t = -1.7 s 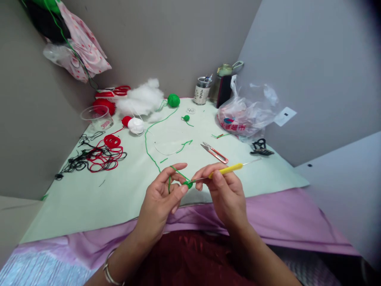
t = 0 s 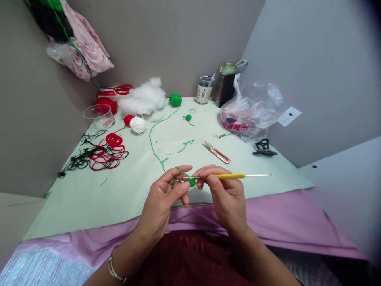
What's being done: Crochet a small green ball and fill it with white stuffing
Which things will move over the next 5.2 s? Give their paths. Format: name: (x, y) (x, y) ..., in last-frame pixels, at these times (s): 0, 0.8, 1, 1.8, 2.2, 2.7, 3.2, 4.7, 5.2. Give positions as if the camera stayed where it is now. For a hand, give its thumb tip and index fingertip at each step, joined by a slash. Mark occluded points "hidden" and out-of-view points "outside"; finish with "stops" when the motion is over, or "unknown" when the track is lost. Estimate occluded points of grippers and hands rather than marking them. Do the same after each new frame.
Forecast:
yellow-handled crochet hook: (229, 176) (211, 225) (238, 186) (232, 178) (237, 190) (213, 222) (232, 191) (242, 202) (234, 210)
right hand: (207, 175)/(198, 177) (195, 195)/(185, 191) (213, 180)/(201, 180) (206, 175)/(198, 176) (209, 186)/(198, 184) (194, 196)/(186, 190) (200, 185)/(191, 181) (206, 193)/(197, 193) (206, 194)/(194, 188)

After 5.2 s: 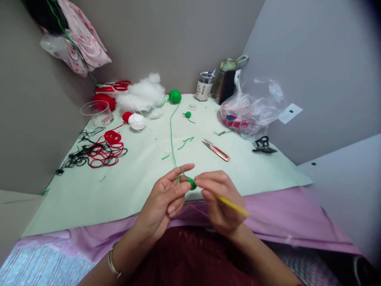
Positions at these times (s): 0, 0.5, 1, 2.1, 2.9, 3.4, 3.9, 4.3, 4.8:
yellow-handled crochet hook: (233, 206) (212, 214) (231, 173) (235, 171) (238, 175) (230, 176) (235, 173) (242, 188) (210, 225)
left hand: (193, 181)/(193, 167) (194, 178)/(193, 164) (193, 178)/(191, 166) (192, 179)/(193, 167) (192, 182)/(192, 169) (192, 182)/(187, 162) (189, 179)/(187, 164) (192, 182)/(188, 165) (195, 184)/(188, 159)
right hand: (205, 190)/(194, 184) (196, 187)/(187, 181) (209, 171)/(201, 173) (215, 171)/(205, 173) (216, 175)/(207, 177) (208, 175)/(199, 177) (216, 175)/(205, 177) (211, 185)/(200, 185) (193, 195)/(183, 188)

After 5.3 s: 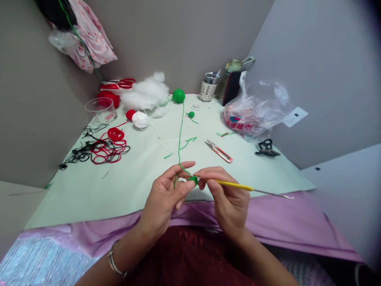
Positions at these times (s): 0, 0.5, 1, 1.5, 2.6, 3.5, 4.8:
yellow-handled crochet hook: (235, 185) (230, 180) (241, 185) (237, 207) (234, 169) (237, 206) (230, 178)
small green crochet piece in progress: (193, 180) (194, 181) (189, 180) (188, 178) (190, 180) (186, 176) (193, 183)
left hand: (198, 181)/(196, 165) (195, 179)/(193, 165) (191, 180)/(190, 165) (190, 182)/(188, 166) (194, 180)/(191, 164) (188, 176)/(182, 160) (194, 180)/(195, 164)
right hand: (205, 180)/(198, 177) (206, 177)/(198, 176) (213, 181)/(202, 181) (205, 191)/(194, 189) (218, 170)/(206, 174) (202, 191)/(192, 187) (210, 177)/(201, 180)

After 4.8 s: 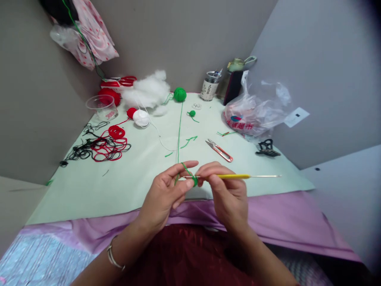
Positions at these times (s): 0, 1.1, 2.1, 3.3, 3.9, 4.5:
yellow-handled crochet hook: (232, 176) (238, 191) (236, 169) (237, 190) (235, 176) (247, 193)
right hand: (212, 175)/(203, 178) (207, 179)/(199, 173) (217, 170)/(208, 174) (204, 182)/(194, 178) (211, 172)/(203, 172) (210, 188)/(200, 185)

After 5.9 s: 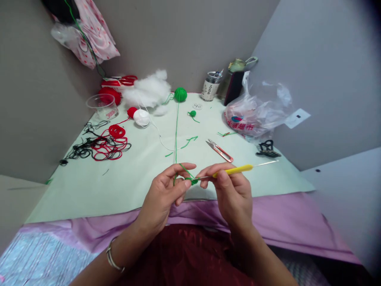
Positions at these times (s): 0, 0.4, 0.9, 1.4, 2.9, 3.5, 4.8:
yellow-handled crochet hook: (236, 170) (215, 219) (229, 200) (234, 179) (235, 185) (236, 175) (241, 209)
left hand: (194, 179)/(195, 167) (197, 180)/(191, 161) (199, 179)/(195, 161) (197, 179)/(198, 165) (200, 181)/(197, 162) (196, 178)/(196, 165) (191, 180)/(188, 164)
right hand: (219, 171)/(209, 175) (198, 191)/(188, 185) (200, 184)/(191, 177) (209, 173)/(202, 173) (205, 178)/(198, 176) (212, 172)/(203, 173) (208, 191)/(196, 188)

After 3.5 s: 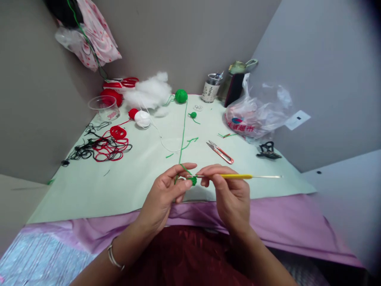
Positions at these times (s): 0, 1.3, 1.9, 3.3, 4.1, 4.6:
yellow-handled crochet hook: (235, 176) (240, 210) (234, 183) (243, 200) (231, 181) (239, 197)
left hand: (196, 180)/(196, 166) (191, 181)/(188, 165) (197, 180)/(196, 164) (194, 178)/(195, 164) (198, 181)/(196, 165) (193, 181)/(191, 168)
right hand: (212, 173)/(203, 174) (208, 192)/(196, 189) (209, 177)/(199, 179) (209, 184)/(199, 180) (207, 177)/(199, 177) (208, 187)/(196, 185)

